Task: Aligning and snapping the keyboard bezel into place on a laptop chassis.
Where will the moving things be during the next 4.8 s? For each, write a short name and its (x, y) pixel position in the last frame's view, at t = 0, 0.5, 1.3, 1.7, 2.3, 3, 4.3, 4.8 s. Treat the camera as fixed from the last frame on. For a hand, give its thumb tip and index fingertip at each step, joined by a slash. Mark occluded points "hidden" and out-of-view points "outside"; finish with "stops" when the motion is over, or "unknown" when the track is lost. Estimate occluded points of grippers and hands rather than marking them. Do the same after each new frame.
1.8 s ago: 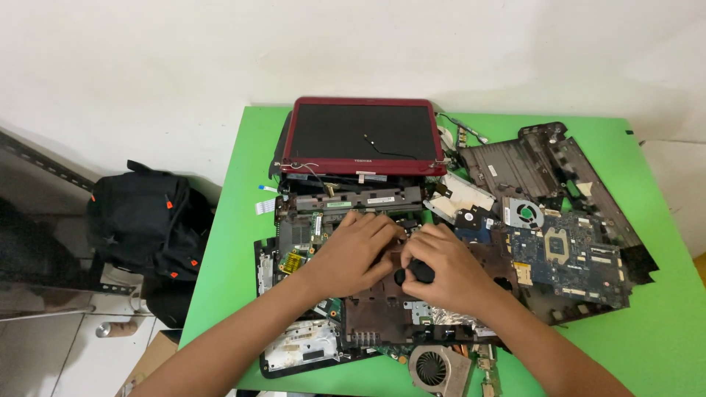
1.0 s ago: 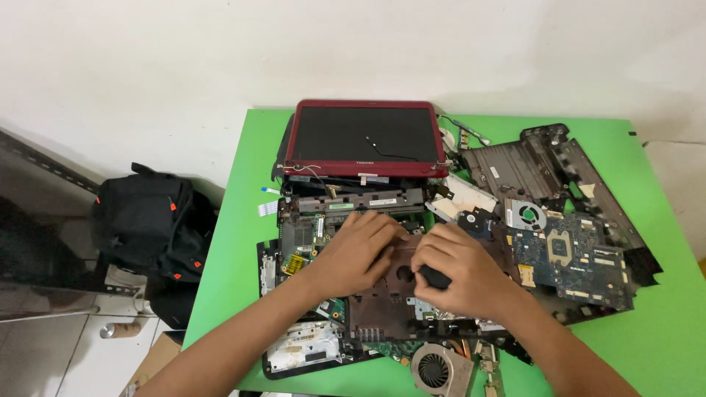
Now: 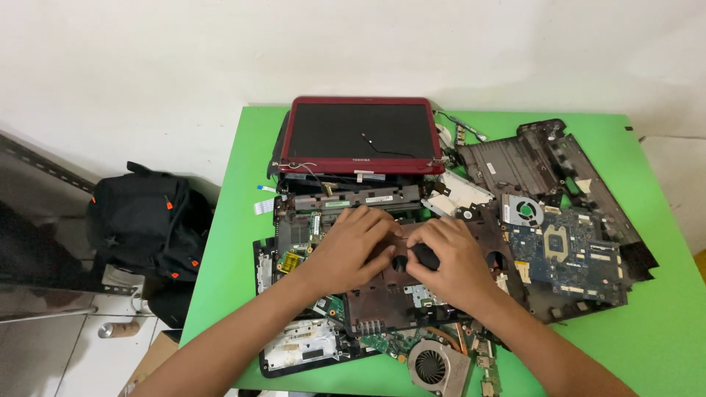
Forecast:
small black hand tool: (425, 257) (422, 260) (416, 269) (416, 265) (416, 269) (418, 265) (416, 270) (419, 263)
right hand: (411, 251)/(412, 249) (407, 253)/(408, 252) (398, 264)/(398, 261) (399, 259)/(400, 255) (396, 262)/(397, 261) (399, 257)/(398, 255) (397, 264)/(397, 260) (403, 258)/(402, 255)

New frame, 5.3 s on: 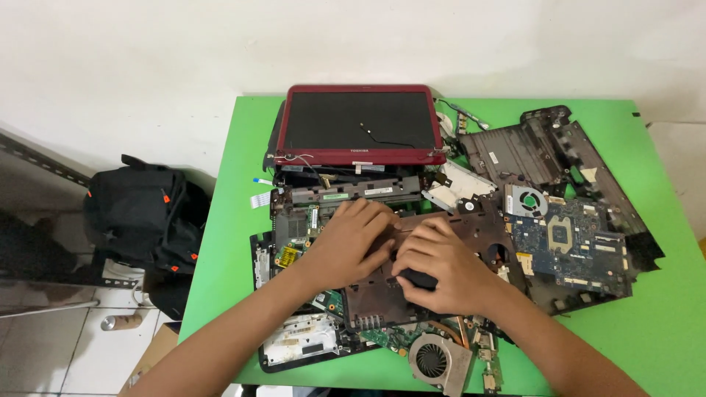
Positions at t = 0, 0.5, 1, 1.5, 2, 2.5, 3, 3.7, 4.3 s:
small black hand tool: (418, 279) (419, 260) (421, 255) (424, 255) (422, 258) (424, 258) (423, 259) (422, 268) (423, 266)
right hand: (396, 277)/(397, 276) (400, 255)/(400, 253) (403, 249)/(404, 248) (409, 247)/(409, 248) (406, 250)/(408, 251) (413, 248)/(411, 249) (411, 252)/(411, 253) (408, 263)/(410, 265) (412, 260)/(412, 263)

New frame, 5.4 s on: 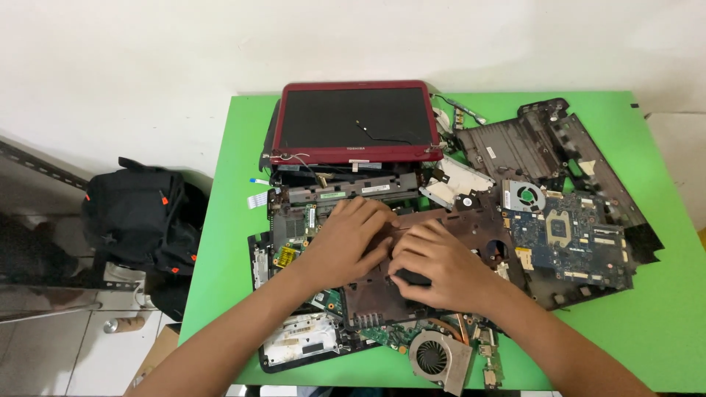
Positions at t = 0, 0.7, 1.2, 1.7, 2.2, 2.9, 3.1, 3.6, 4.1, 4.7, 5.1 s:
dark brown laptop keyboard bezel: (425, 261) (425, 261) (419, 248) (420, 235) stops
small black hand tool: (414, 277) (426, 279) (418, 266) (420, 255) (414, 272) (415, 277) (420, 273) (423, 282) (420, 292) (428, 278) (436, 244)
left hand: (393, 241)/(392, 228) (394, 242)/(391, 228) (380, 221)/(383, 216) (389, 235)/(390, 230) stops
right hand: (391, 275)/(396, 274) (411, 271)/(412, 271) (402, 262)/(403, 259) (403, 245)/(402, 244) (397, 264)/(394, 264) (397, 269)/(395, 272) (402, 264)/(401, 266) (411, 273)/(408, 269) (409, 286)/(397, 285) (418, 273)/(402, 266) (421, 236)/(417, 234)

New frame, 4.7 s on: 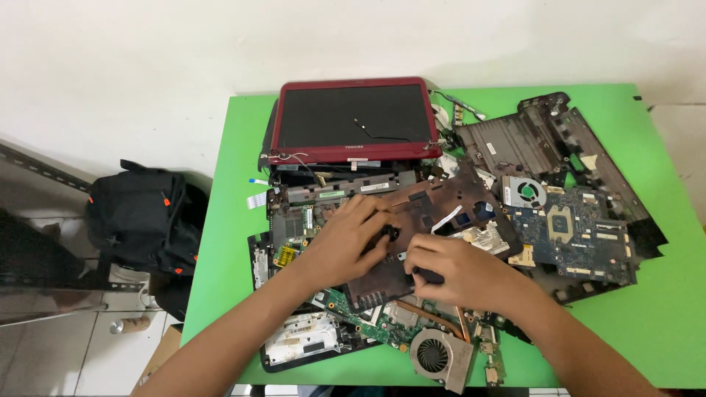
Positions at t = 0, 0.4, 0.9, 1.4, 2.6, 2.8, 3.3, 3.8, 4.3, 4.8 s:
small black hand tool: (429, 277) (437, 242) (438, 236) (447, 222) (443, 232) (460, 213) (442, 234) (445, 227) (441, 230) (440, 231)
left hand: (388, 237)/(394, 229) (389, 238)/(393, 231) (388, 239)/(394, 231) (385, 241)/(391, 231) (378, 249)/(398, 234) stops
right hand: (419, 272)/(402, 265) (421, 235)/(417, 232) (423, 229)/(419, 227) (433, 215)/(429, 209) (425, 218)/(420, 218) (449, 203)/(443, 200) (427, 220)/(418, 222) (432, 214)/(426, 214) (429, 218)/(422, 215) (425, 220)/(418, 216)

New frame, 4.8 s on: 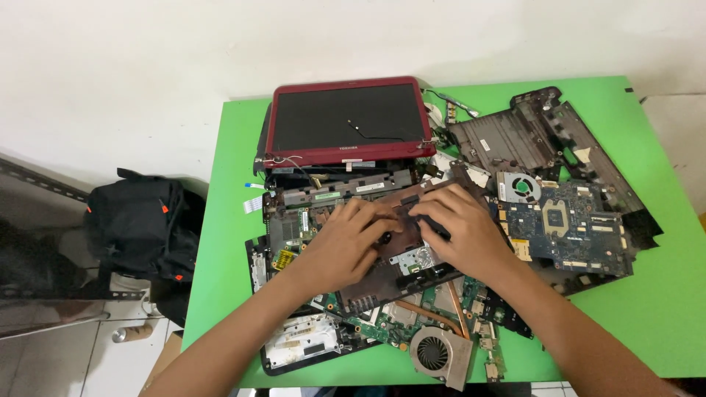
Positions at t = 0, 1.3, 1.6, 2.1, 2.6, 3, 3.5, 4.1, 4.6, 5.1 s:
small black hand tool: (436, 228) (432, 231) (434, 224) (430, 223) (428, 228) (420, 220) (430, 213) (427, 220) (429, 219) (433, 215)
left hand: (372, 245)/(395, 233) (375, 251)/(405, 238) (377, 251)/(404, 240) (376, 250)/(406, 238) (374, 248)/(400, 227) (374, 251)/(399, 219) (375, 247)/(403, 229) stops
right hand: (421, 218)/(413, 214) (418, 219)/(407, 214) (420, 215)/(414, 206) (417, 222)/(415, 208) (411, 222)/(408, 215) (408, 215)/(406, 207) (419, 203)/(416, 199) (412, 212)/(407, 207) (416, 211)/(408, 208) (424, 203)/(415, 204)

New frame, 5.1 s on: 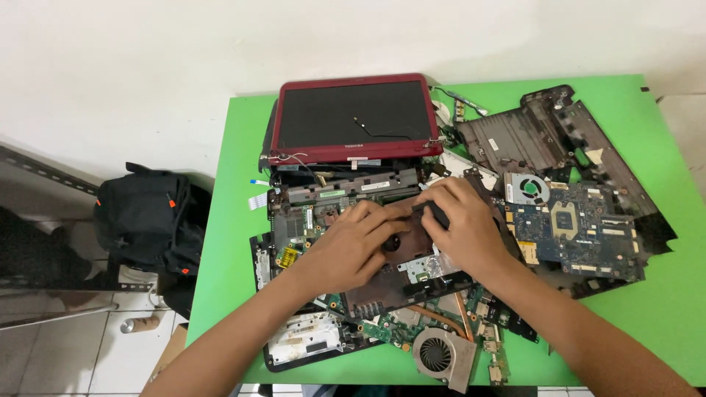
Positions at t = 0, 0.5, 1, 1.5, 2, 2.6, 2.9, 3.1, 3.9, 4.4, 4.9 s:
small black hand tool: (438, 215) (427, 232) (440, 216) (433, 226) (432, 228) (428, 229) (437, 218) (429, 229) (430, 229) (448, 216) (442, 225)
right hand: (429, 203)/(419, 203) (413, 221)/(406, 221) (436, 205)/(429, 205) (423, 216)/(419, 216) (419, 217)/(413, 221) (415, 222)/(411, 221) (427, 207)/(420, 206) (414, 222)/(410, 221) (419, 220)/(412, 221) (441, 202)/(439, 202) (429, 219)/(425, 213)

